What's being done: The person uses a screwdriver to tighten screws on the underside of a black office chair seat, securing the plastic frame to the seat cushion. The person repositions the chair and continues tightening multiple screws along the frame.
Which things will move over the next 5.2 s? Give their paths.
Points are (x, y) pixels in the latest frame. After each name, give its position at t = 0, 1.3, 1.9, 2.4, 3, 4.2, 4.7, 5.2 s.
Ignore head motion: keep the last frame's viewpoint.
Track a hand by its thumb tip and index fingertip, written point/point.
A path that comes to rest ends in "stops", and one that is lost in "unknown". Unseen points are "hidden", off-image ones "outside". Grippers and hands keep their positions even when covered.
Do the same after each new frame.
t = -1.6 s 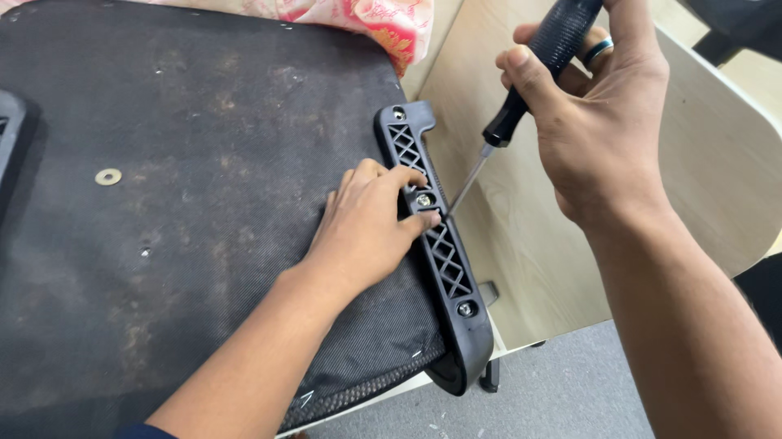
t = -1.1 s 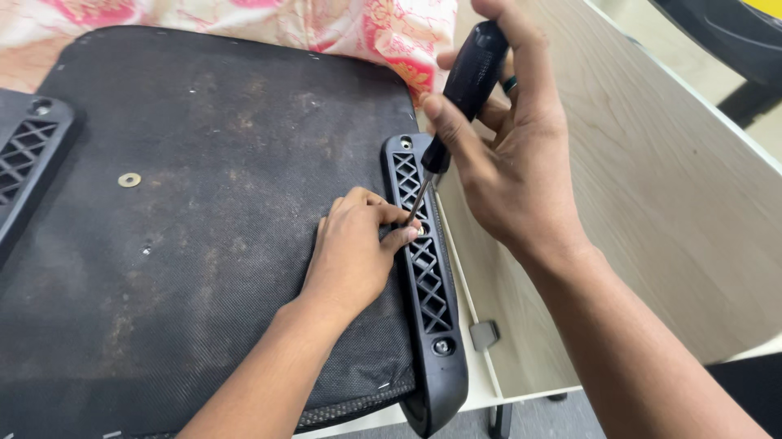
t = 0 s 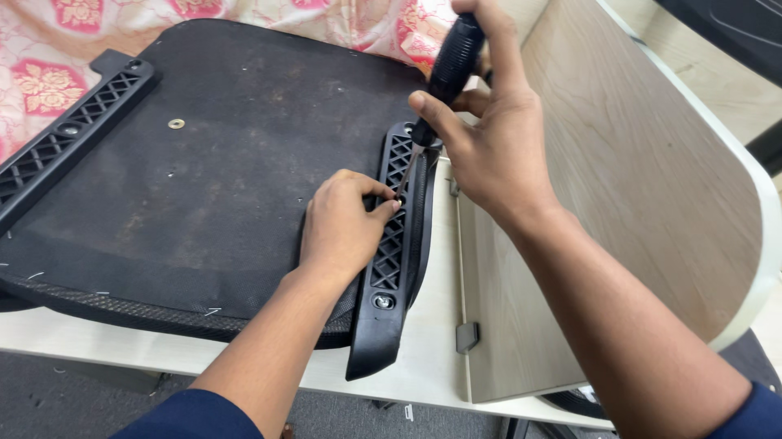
black-handled screwdriver: (431, 119) (426, 127) (424, 123) (449, 122) (430, 115) (449, 127) (439, 138) (461, 147)
black plastic lattice armrest: (391, 238) (393, 239) (396, 242) (406, 226) (405, 227) (405, 222) (410, 245) (409, 235)
left hand: (394, 206)/(391, 201) (392, 199)/(392, 189) (387, 204)/(391, 194) (433, 255)/(375, 214) (429, 245)/(370, 193) (424, 244)/(369, 198) (417, 202)/(372, 179) (405, 202)/(397, 197)
right hand: (419, 96)/(462, 5) (407, 30)/(446, 36) (408, 63)/(440, 71) (444, 63)/(461, 65) (423, 70)/(428, 43) (460, 57)/(473, 62) (447, 78)/(454, 74) (474, 78)/(513, 106)

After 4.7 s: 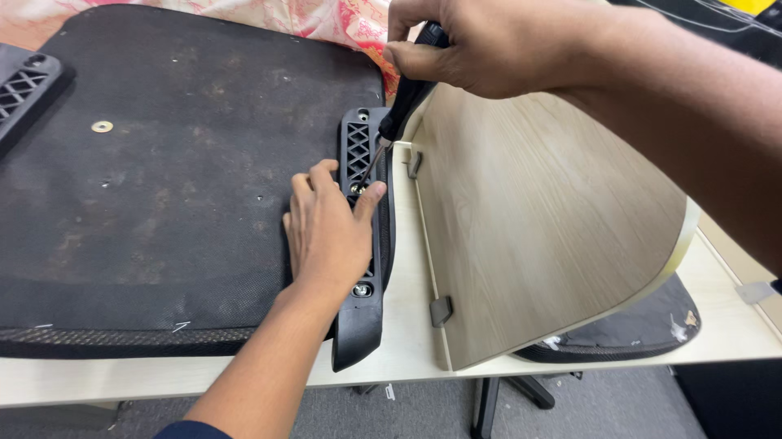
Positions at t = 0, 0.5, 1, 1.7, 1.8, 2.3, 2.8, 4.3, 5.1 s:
black-handled screwdriver: (396, 118) (416, 126) (398, 118) (387, 108) (388, 107) (386, 106) (393, 114) (382, 117) (385, 119)
left hand: (378, 186)/(330, 167) (366, 186)/(357, 183) (376, 174)/(349, 192) (370, 177)/(353, 187) (370, 176)/(353, 187) (369, 176)/(352, 190) (369, 179)/(352, 187) (371, 175)/(350, 191) (374, 164)/(361, 167)
right hand: (400, 57)/(404, 53) (423, 58)/(461, 84) (386, 65)/(417, 64) (350, 13)/(395, 29) (372, 34)/(397, 18) (350, 34)/(377, 8) (388, 31)/(429, 50) (372, 73)/(398, 41) (381, 61)/(380, 22)

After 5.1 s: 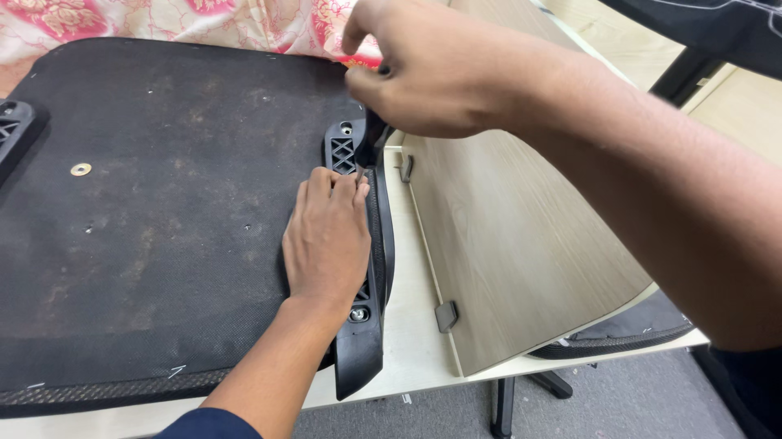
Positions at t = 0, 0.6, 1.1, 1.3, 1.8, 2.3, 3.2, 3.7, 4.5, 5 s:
left hand: (367, 183)/(354, 186) (367, 184)/(354, 192) (371, 188)/(356, 198) (371, 188)/(357, 198) (376, 185)/(362, 196) (366, 216)/(348, 202) (359, 212)/(345, 208) (355, 207)/(341, 205) (357, 206)/(348, 200) (370, 197)/(364, 199)
right hand: (363, 79)/(359, 37) (352, 48)/(391, 61) (347, 32)/(406, 76) (355, 45)/(383, 45) (354, 49)/(387, 52) (348, 29)/(377, 50) (361, 57)/(385, 45) (353, 45)/(386, 75) (348, 66)/(375, 77) (360, 51)/(385, 70)

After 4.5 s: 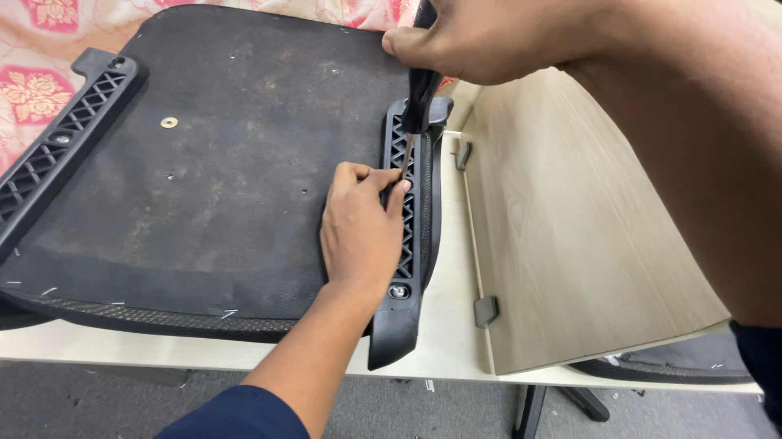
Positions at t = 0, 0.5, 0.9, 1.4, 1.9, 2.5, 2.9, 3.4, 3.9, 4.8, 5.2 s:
black-handled screwdriver: (419, 104) (440, 117) (437, 116) (446, 117) (432, 107) (437, 108) (443, 111) (446, 120) (462, 116) (468, 116) (471, 116)
left hand: (403, 184)/(395, 178) (416, 176)/(410, 178) (419, 178)/(407, 181) (416, 179)/(404, 183) (414, 178)/(404, 188) (410, 182)/(400, 189) (415, 178)/(402, 185) (412, 181)/(396, 194) (415, 178)/(399, 188) (417, 180)/(403, 187) (416, 187)/(403, 192)
right hand: (409, 39)/(435, 52) (423, 22)/(446, 44) (426, 54)/(456, 43) (427, 45)/(440, 24) (409, 32)/(427, 18) (421, 34)/(425, 20) (413, 37)/(430, 38) (418, 54)/(427, 58) (449, 36)/(458, 47) (476, 25)/(478, 23) (484, 29)/(490, 45)

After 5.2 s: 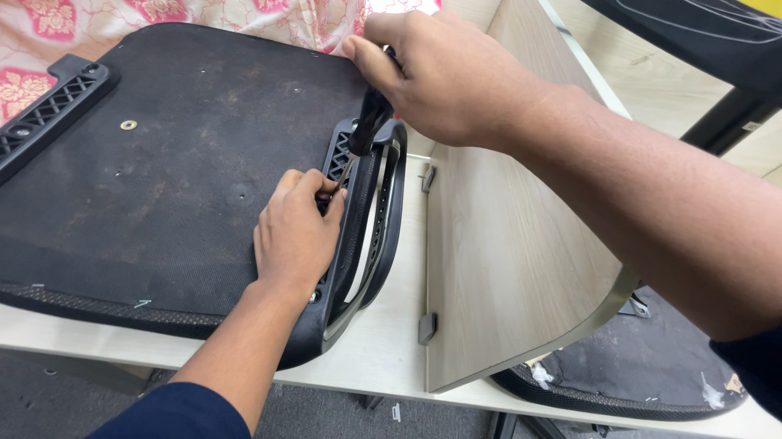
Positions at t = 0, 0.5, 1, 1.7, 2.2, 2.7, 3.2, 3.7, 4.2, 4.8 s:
black-handled screwdriver: (368, 127) (363, 128) (370, 121) (366, 119) (363, 119) (367, 120) (359, 115) (355, 120) (330, 123) (340, 121)
left hand: (340, 195)/(330, 200) (347, 194)/(337, 200) (349, 190)/(334, 195) (341, 197)/(335, 203) (342, 198)/(342, 180) (341, 193)/(347, 184) (338, 193)/(348, 191) (344, 196)/(340, 187) (346, 195)/(334, 197) (347, 194)/(335, 195)
right hand: (365, 48)/(385, 64) (340, 59)/(371, 75) (366, 49)/(398, 74) (357, 50)/(395, 73) (341, 49)/(377, 65) (352, 36)/(378, 63) (339, 41)/(388, 64) (334, 46)/(385, 61) (287, 72)/(332, 69) (315, 65)/(347, 78)

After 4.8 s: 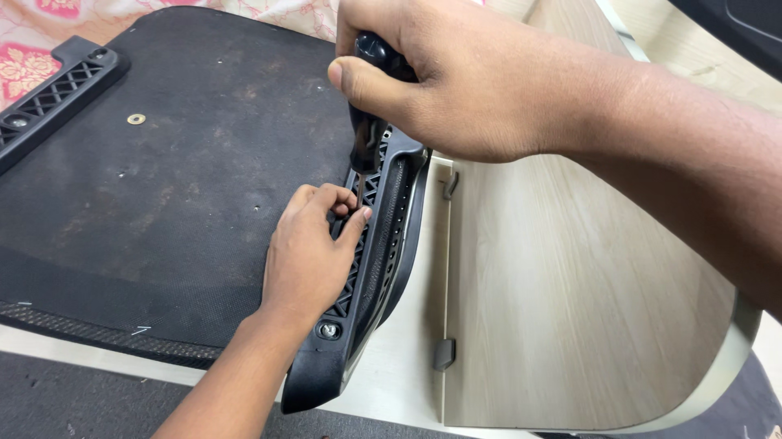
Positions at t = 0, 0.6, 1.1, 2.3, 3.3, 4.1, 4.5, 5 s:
black-handled screwdriver: (367, 139) (384, 139) (388, 140) (396, 136) stops
right hand: (342, 72)/(377, 86) (369, 72)/(369, 81) (374, 62)/(373, 36) (383, 53)/(415, 83) (371, 68)/(392, 66) (383, 58)/(380, 34) (390, 73)/(387, 32) (390, 70)/(387, 42)

